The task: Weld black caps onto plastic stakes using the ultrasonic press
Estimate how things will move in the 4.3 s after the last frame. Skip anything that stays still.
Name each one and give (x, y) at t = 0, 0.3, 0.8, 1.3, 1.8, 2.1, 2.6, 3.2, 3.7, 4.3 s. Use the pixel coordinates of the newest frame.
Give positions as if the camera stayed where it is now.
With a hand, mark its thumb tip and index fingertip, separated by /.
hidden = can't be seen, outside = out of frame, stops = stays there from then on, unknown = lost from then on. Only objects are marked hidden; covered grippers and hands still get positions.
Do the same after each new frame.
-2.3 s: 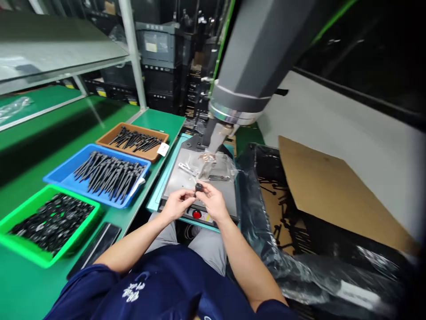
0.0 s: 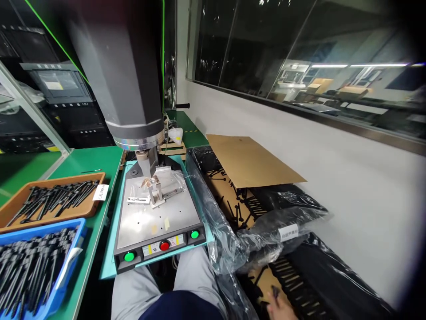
clear plastic film: (158, 183) (158, 183) (158, 183) (158, 183) (158, 183) (158, 183) (158, 183) (158, 183) (158, 188) (147, 188)
black plastic stake: hidden (266, 260) (151, 247) (152, 246) (152, 243) (148, 244) (146, 242) (155, 240) (172, 214) (168, 199)
small black cap: hidden hidden (139, 244) (145, 240) (145, 236) (140, 239) (138, 237) (150, 236) hidden hidden

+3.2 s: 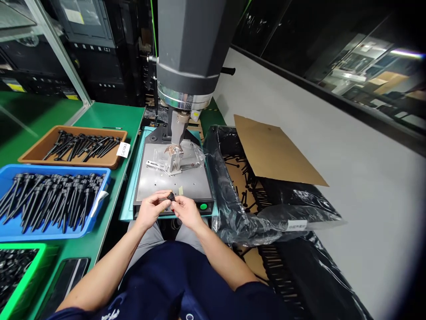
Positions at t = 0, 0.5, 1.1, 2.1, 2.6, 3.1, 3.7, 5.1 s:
clear plastic film: (179, 159) (179, 156) (168, 154) (164, 160) (167, 158) (164, 157) stops
black plastic stake: (175, 201) (192, 183) (189, 169) (189, 176) (195, 175) (199, 173) (194, 174) (185, 178)
left hand: (170, 202)/(170, 196) (175, 172)/(169, 159) (154, 162)/(149, 156) (129, 163)/(133, 164) (131, 152)/(130, 152) (130, 151)/(128, 147) (134, 156)/(126, 150) (160, 157)/(164, 158)
right hand: (170, 203)/(170, 203) (195, 165)/(193, 164) (193, 146)/(192, 148) (192, 156)/(191, 155) (197, 155)/(195, 154) (199, 151)/(197, 153) (196, 152)/(195, 153) (186, 159)/(184, 157)

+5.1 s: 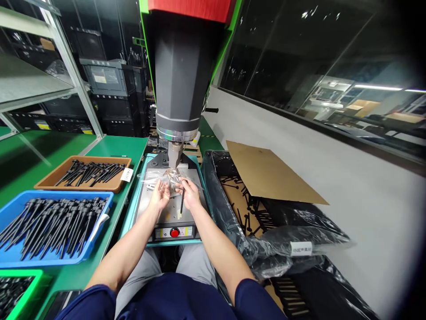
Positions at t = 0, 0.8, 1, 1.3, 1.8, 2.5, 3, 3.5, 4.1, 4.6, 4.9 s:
clear plastic film: (163, 180) (162, 179) (155, 183) (153, 182) (166, 191) (175, 179) (175, 178) (174, 180) (174, 185) (176, 179) (177, 179)
black plastic stake: (182, 199) (185, 201) (187, 206) (182, 208) (191, 209) (200, 176) (203, 176) (201, 188) (204, 186) (206, 186) (208, 191)
small black cap: hidden hidden hidden hidden hidden (201, 164) (206, 164) (200, 177) (204, 175) (207, 176) (210, 181)
left hand: (161, 180)/(163, 181) (152, 184)/(151, 184) (148, 185)/(147, 186) (155, 184)/(160, 185) (168, 190)/(166, 192) (160, 188)/(159, 188) (163, 191)/(164, 190) (164, 189)/(163, 187) (159, 192)/(161, 181) (161, 169)/(157, 161) (166, 171)/(162, 160)
right hand: (183, 181)/(181, 179) (189, 185)/(187, 182) (190, 189)/(188, 186) (180, 196)/(179, 189) (193, 186)/(191, 193) (191, 166)/(195, 164) (197, 165)/(201, 163) (195, 176)/(196, 176) (198, 173)/(198, 173) (201, 176)/(201, 170) (204, 181)/(204, 176)

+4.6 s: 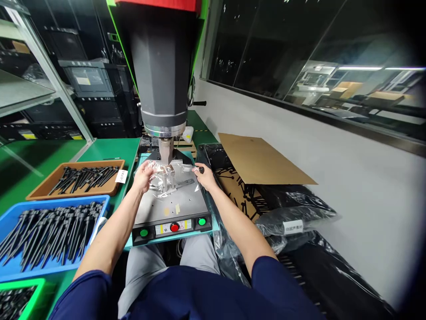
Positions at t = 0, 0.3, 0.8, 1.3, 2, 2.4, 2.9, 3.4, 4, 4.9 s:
black plastic stake: (200, 180) (203, 184) (203, 194) (204, 198) (194, 223) (170, 204) (170, 184) (168, 176) stops
small black cap: (201, 170) (204, 174) (207, 182) (208, 187) (190, 211) hidden hidden hidden hidden hidden
left hand: (155, 168)/(149, 160) (160, 169)/(155, 159) (157, 175)/(153, 174) (164, 188)/(160, 189) (165, 186)/(162, 188) (166, 182)/(165, 182) (166, 182)/(166, 182) (167, 180)/(165, 179) (167, 182)/(164, 182) (172, 192)/(169, 194)
right hand: (195, 171)/(195, 164) (199, 175)/(198, 170) (198, 181)/(200, 178) (199, 186)/(201, 184) (190, 203)/(189, 207) (170, 186)/(169, 184) (171, 174)/(170, 167) (166, 170)/(167, 164) (167, 170)/(169, 166) (186, 190)/(184, 188)

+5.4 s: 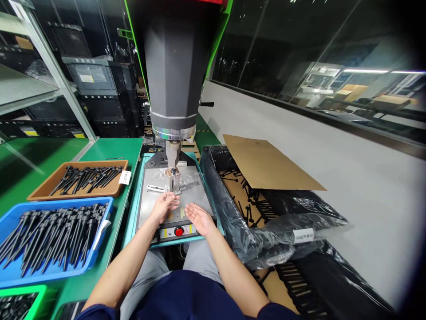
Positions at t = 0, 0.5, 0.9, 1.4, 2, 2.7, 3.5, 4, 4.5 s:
clear plastic film: (178, 180) (177, 178) (177, 178) (177, 178) (177, 178) (175, 183) (170, 185) (174, 187) (175, 180)
black plastic stake: (172, 181) (172, 181) (172, 181) (172, 181) (172, 181) (172, 181) (174, 181) (179, 224) (175, 227)
left hand: (177, 196)/(174, 195) (150, 222)/(144, 215) (146, 237)/(140, 223) (146, 235)/(139, 221) (172, 198)/(167, 190) (183, 201)/(180, 192) (175, 192)/(171, 179) (172, 205)/(169, 194) (169, 231)/(169, 222)
right hand: (193, 208)/(192, 204) (210, 225)/(212, 223) (210, 227)/(215, 220) (209, 229)/(214, 220) (212, 225)/(216, 219) (176, 193)/(177, 185) (172, 173)/(174, 170) (176, 208)/(178, 208) (178, 217)/(178, 212)

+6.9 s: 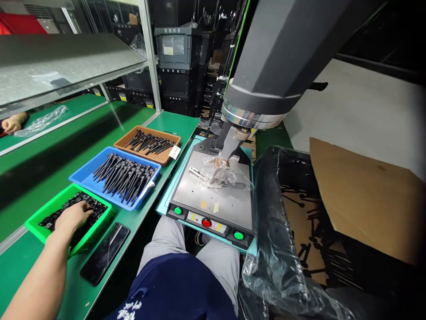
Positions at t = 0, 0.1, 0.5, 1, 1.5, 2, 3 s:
small black cap: hidden hidden (114, 185) (180, 181) (206, 199) (212, 200) hidden
black plastic stake: hidden hidden hidden hidden (224, 217) (230, 221) (225, 245)
left hand: (93, 209)/(89, 208) (90, 208)/(84, 207) (117, 189)/(114, 185) (180, 185)/(179, 175) (204, 203)/(204, 195) (209, 204)/(210, 199) (213, 202)/(213, 192)

